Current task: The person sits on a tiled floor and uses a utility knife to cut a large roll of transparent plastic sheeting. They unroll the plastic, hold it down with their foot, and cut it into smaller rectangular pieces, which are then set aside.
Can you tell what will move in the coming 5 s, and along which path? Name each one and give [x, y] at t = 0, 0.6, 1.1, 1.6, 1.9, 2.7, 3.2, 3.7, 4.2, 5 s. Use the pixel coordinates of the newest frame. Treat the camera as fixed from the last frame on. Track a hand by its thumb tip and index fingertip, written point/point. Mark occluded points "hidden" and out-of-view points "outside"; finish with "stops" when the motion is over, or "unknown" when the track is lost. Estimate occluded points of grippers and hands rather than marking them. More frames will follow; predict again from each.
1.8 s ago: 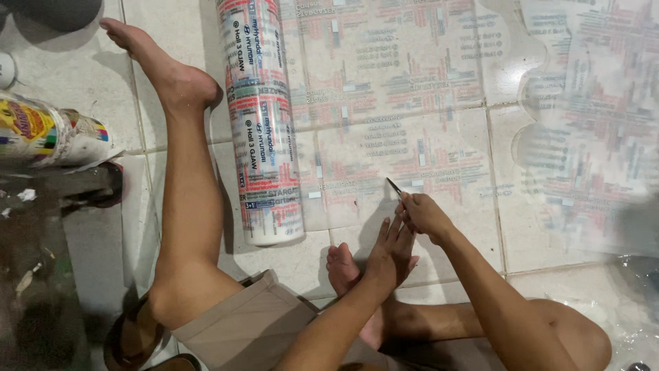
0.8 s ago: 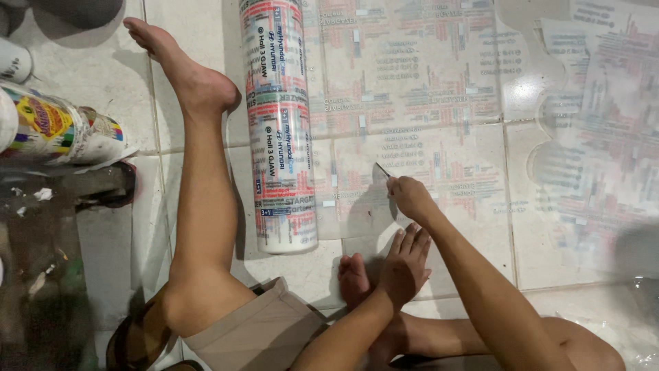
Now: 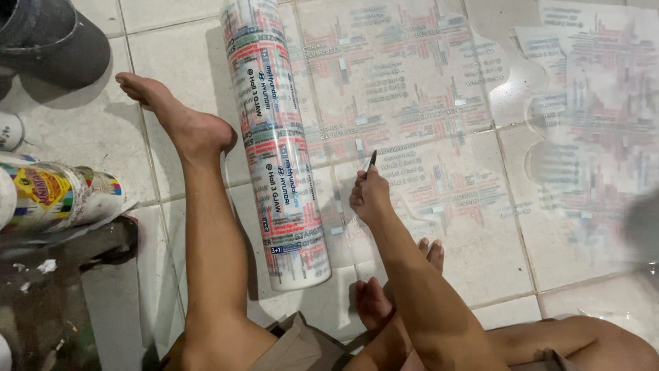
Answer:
small scissors: [372, 165] [386, 156] [400, 148] [393, 129] [391, 120] [415, 107] [412, 83] [411, 76] [414, 71] [414, 68]
cut piece of printed plastic sheet: [438, 124] [445, 121] [450, 117] [453, 115] [453, 111] [458, 116] [454, 117] [452, 117] [460, 116] [459, 113]
left hand: [131, 78]/[126, 95] [126, 77]/[128, 97] [148, 56]/[138, 92] [157, 45]/[146, 90] [167, 41]/[145, 86] [145, 54]/[147, 93] [176, 27]/[153, 86] [178, 32]/[156, 88] [197, 20]/[157, 79] [166, 40]/[150, 77]
right hand: [375, 169]/[360, 175] [388, 157]/[377, 162] [406, 147]/[395, 162] [398, 130]/[388, 150] [393, 122]/[382, 123] [420, 109]/[409, 120] [418, 83]/[410, 103] [418, 76]/[413, 95] [424, 72]/[423, 95] [422, 64]/[433, 86]

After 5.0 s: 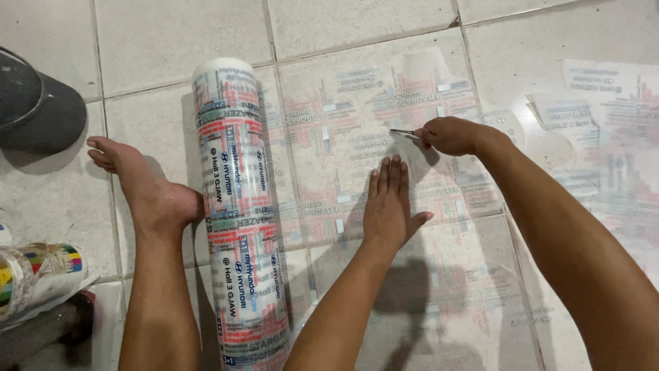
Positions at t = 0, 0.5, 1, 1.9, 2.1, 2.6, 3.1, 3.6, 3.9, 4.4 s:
small scissors: [408, 134] [403, 135] [405, 133] [405, 132] [405, 132] [402, 134] [404, 133] [401, 131] [394, 133] [379, 126]
cut piece of printed plastic sheet: [453, 201] [453, 199] [452, 198] [450, 197] [450, 196] [448, 196] [448, 197] [448, 197] [446, 197] [438, 195]
right hand: [416, 131]/[430, 154] [412, 134]/[432, 148] [415, 130]/[426, 151] [413, 129]/[428, 150] [414, 130]/[428, 152] [409, 130]/[423, 155] [411, 129]/[421, 156] [409, 127]/[425, 148] [406, 134]/[418, 149] [388, 124]/[401, 147]

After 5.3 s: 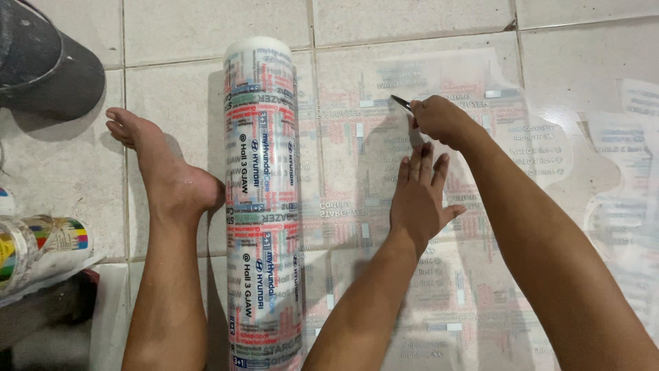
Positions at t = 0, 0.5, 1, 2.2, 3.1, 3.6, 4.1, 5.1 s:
small scissors: [405, 104] [389, 97] [377, 84] [541, 204] outside outside [511, 348] [423, 282]
roll of printed plastic sheeting: [264, 209] [264, 209] [264, 209] [264, 209] [252, 202] [263, 210] stops
cut piece of printed plastic sheet: [476, 206] [476, 202] [474, 187] [483, 240] outside outside stops
left hand: [103, 114]/[114, 135] [105, 111]/[116, 138] [104, 114]/[115, 132] [427, 348]/[414, 302] [131, 137]/[127, 152] [148, 173]/[172, 166] [71, 182]/[104, 167] [39, 170]/[77, 166]
right hand: [417, 103]/[421, 128] [398, 99]/[410, 120] [387, 85]/[376, 109] [529, 208]/[528, 220] outside outside [501, 349]/[491, 340] [410, 294]/[414, 296]

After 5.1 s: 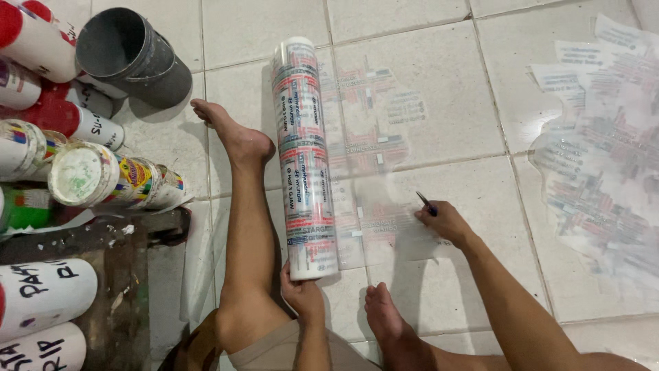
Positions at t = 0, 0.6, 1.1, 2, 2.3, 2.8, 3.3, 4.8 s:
small scissors: [427, 205] [517, 183] [526, 191] [561, 193] [571, 194] [560, 196] [490, 273] [415, 273]
roll of printed plastic sheeting: [304, 158] [323, 146] [330, 147] [322, 157] [301, 164] [302, 154] stops
left hand: [195, 100]/[194, 118] [214, 95]/[202, 117] [209, 98]/[202, 118] [218, 94]/[204, 120] [207, 103]/[199, 116] [205, 107]/[204, 113] [213, 106]/[208, 112] [206, 110]/[198, 112]
right hand: [417, 214]/[422, 219] [499, 195]/[516, 210] [508, 201]/[524, 217] [545, 205]/[563, 215] [550, 205]/[577, 214] [545, 204]/[560, 215] [498, 280]/[486, 275] [418, 275]/[405, 287]

